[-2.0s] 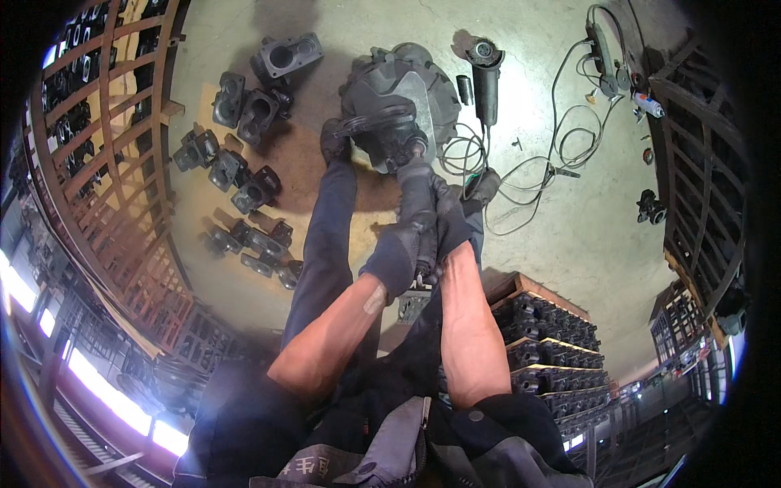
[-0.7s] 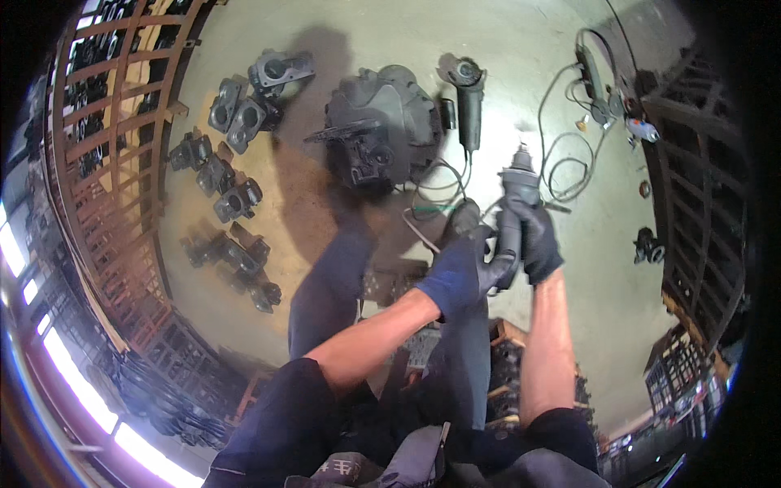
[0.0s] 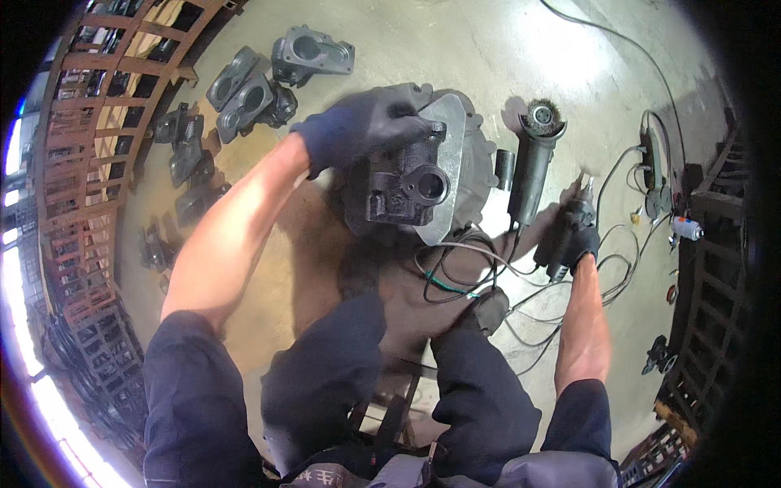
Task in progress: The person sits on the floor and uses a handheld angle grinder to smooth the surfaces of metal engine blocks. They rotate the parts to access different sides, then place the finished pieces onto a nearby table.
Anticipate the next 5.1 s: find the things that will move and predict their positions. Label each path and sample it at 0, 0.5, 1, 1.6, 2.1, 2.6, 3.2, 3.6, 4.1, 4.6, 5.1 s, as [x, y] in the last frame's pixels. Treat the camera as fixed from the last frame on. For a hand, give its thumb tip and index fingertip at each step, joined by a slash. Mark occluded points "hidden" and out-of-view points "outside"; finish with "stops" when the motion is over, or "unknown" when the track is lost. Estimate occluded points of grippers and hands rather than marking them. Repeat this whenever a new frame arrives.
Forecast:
black straight die grinder: [570, 229] [558, 246] stops
black angle grinder: [533, 162] [529, 165] [550, 154] stops
dark flanged metal casting: [408, 177] [411, 190] [415, 187] [408, 189] [417, 191] [412, 193] [415, 191] [415, 188] [385, 215] outside hidden
short metal cylinder plug: [504, 170] [504, 170] [505, 173] [526, 192] [483, 187] [450, 193] [444, 197] [526, 206] [503, 203] [503, 203] hidden
left hand: [421, 130]/[415, 123] [410, 140]/[402, 137] [412, 144]/[414, 134] [395, 140]/[392, 131] [416, 138]/[403, 138] [415, 137]/[406, 142] [421, 134]/[409, 133] [419, 145]/[415, 134] [427, 237]/[403, 227] unknown
right hand: [566, 217]/[568, 228] [521, 194]/[532, 187] [506, 176]/[512, 172] [519, 190]/[523, 178] [478, 197]/[501, 151] [454, 208]/[462, 163] [434, 211]/[452, 171] [520, 200]/[528, 210] [496, 245]/[493, 250] [488, 462]/[437, 425] unknown

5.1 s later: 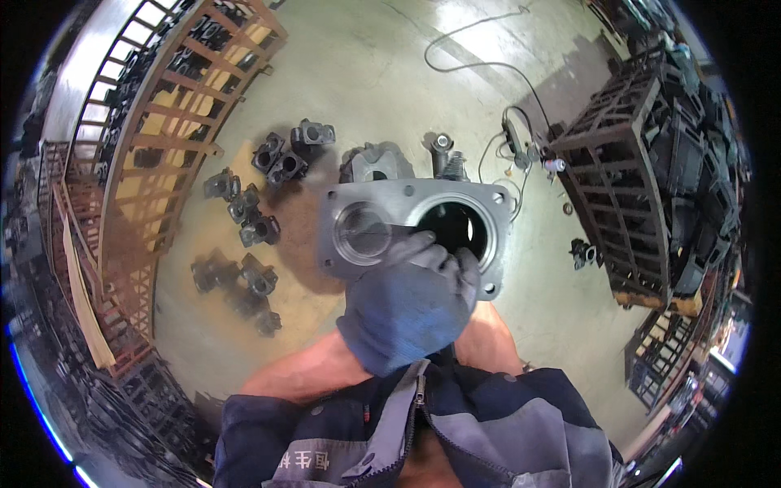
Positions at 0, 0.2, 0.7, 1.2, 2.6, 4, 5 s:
dark flanged metal casting: [415, 232] [428, 230] [445, 224] [389, 219] [176, 379] [256, 484] outside
left hand: [459, 277]/[460, 256] [480, 300]/[484, 273] [351, 290]/[317, 254] [309, 319]/[267, 296] [196, 420]/[185, 430] outside outside
right hand: [423, 219]/[416, 219] [426, 224]/[418, 223] [453, 241]/[448, 239] [480, 261]/[477, 259] [170, 348]/[167, 342] [263, 473]/[263, 472] outside

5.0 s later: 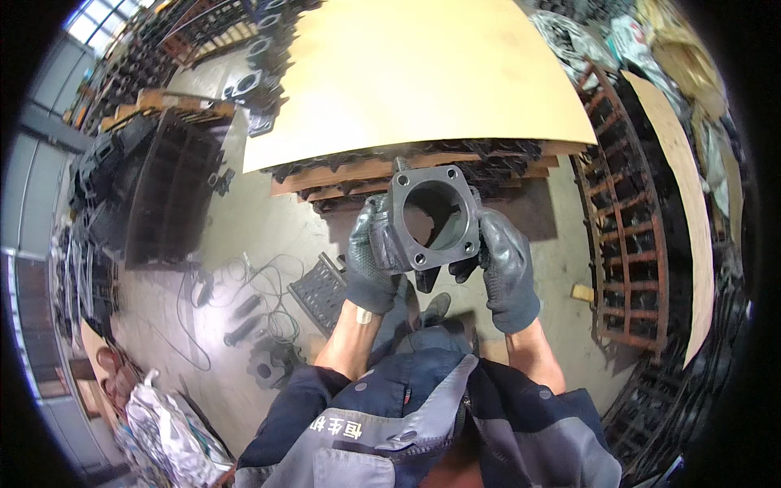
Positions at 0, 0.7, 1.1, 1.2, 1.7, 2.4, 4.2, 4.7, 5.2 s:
dark flanged metal casting: [430, 222] [305, 96] [346, 78] [358, 77] [366, 56] [323, 12] [304, 14] stops
right hand: [488, 221]/[459, 222] [318, 145]/[331, 102] [363, 87]/[379, 77] [387, 85]/[389, 82] [382, 47]/[384, 48] [332, 6]/[336, 7] [308, 7]/[313, 7] stops

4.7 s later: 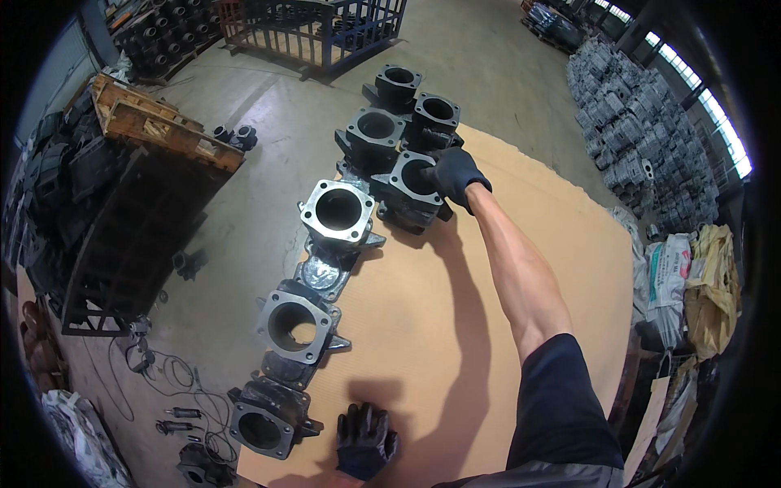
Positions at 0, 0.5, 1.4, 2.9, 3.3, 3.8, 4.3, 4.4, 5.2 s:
right hand: [424, 174]/[432, 169] [422, 183]/[430, 187] [428, 180]/[436, 191] [415, 233]/[427, 223] [423, 381]/[440, 365] [409, 427]/[427, 417] [387, 458]/[405, 457] [389, 460]/[408, 458] [445, 207]/[472, 228]

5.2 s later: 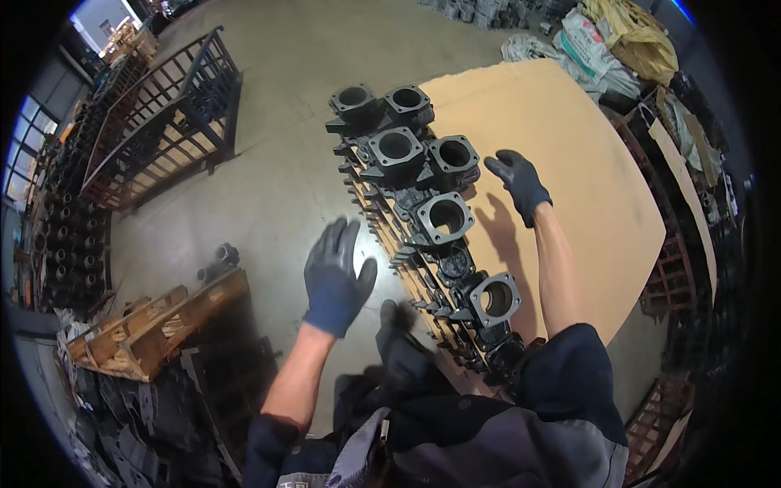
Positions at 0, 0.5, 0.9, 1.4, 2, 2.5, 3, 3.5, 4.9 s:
left hand: [368, 262]/[355, 223] [402, 191]/[406, 160] [410, 175]/[407, 168] [359, 164]/[348, 151] [373, 175]/[362, 157] [370, 170]/[367, 158] [373, 172]/[362, 155] [365, 177]/[355, 152] [438, 401]/[445, 398]
right hand: [487, 161]/[499, 157] [464, 162]/[468, 163] [468, 170]/[472, 171] [445, 101]/[456, 103] [428, 115]/[429, 115] [425, 119]/[429, 119] [425, 115]/[429, 117] [480, 93]/[494, 100] [331, 457]/[326, 455]

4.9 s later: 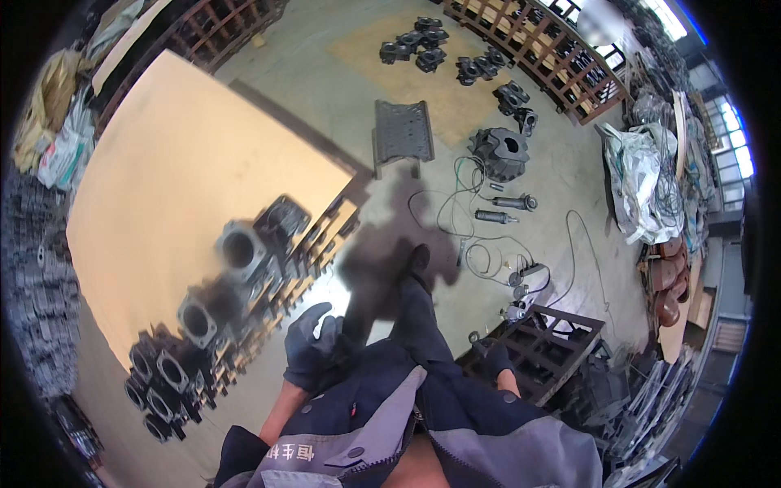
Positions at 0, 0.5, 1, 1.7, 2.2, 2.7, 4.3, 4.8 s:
dark flanged metal casting: [469, 71] [469, 71] [469, 71] [469, 71] [469, 71] [467, 74] [510, 151] [515, 150]
left hand: [330, 320]/[328, 308] [413, 197]/[412, 185] [398, 99]/[399, 95] [422, 112]/[415, 101] [468, 66]/[470, 57] [463, 83]/[467, 77] [522, 155]/[521, 154] [531, 155]/[524, 150]
right hand: [475, 345]/[477, 346] [548, 228]/[548, 231] [523, 236]/[523, 241] [557, 198]/[555, 205] [534, 212]/[531, 217] [454, 239]/[450, 243] [509, 160]/[505, 153] [503, 200]/[499, 206]

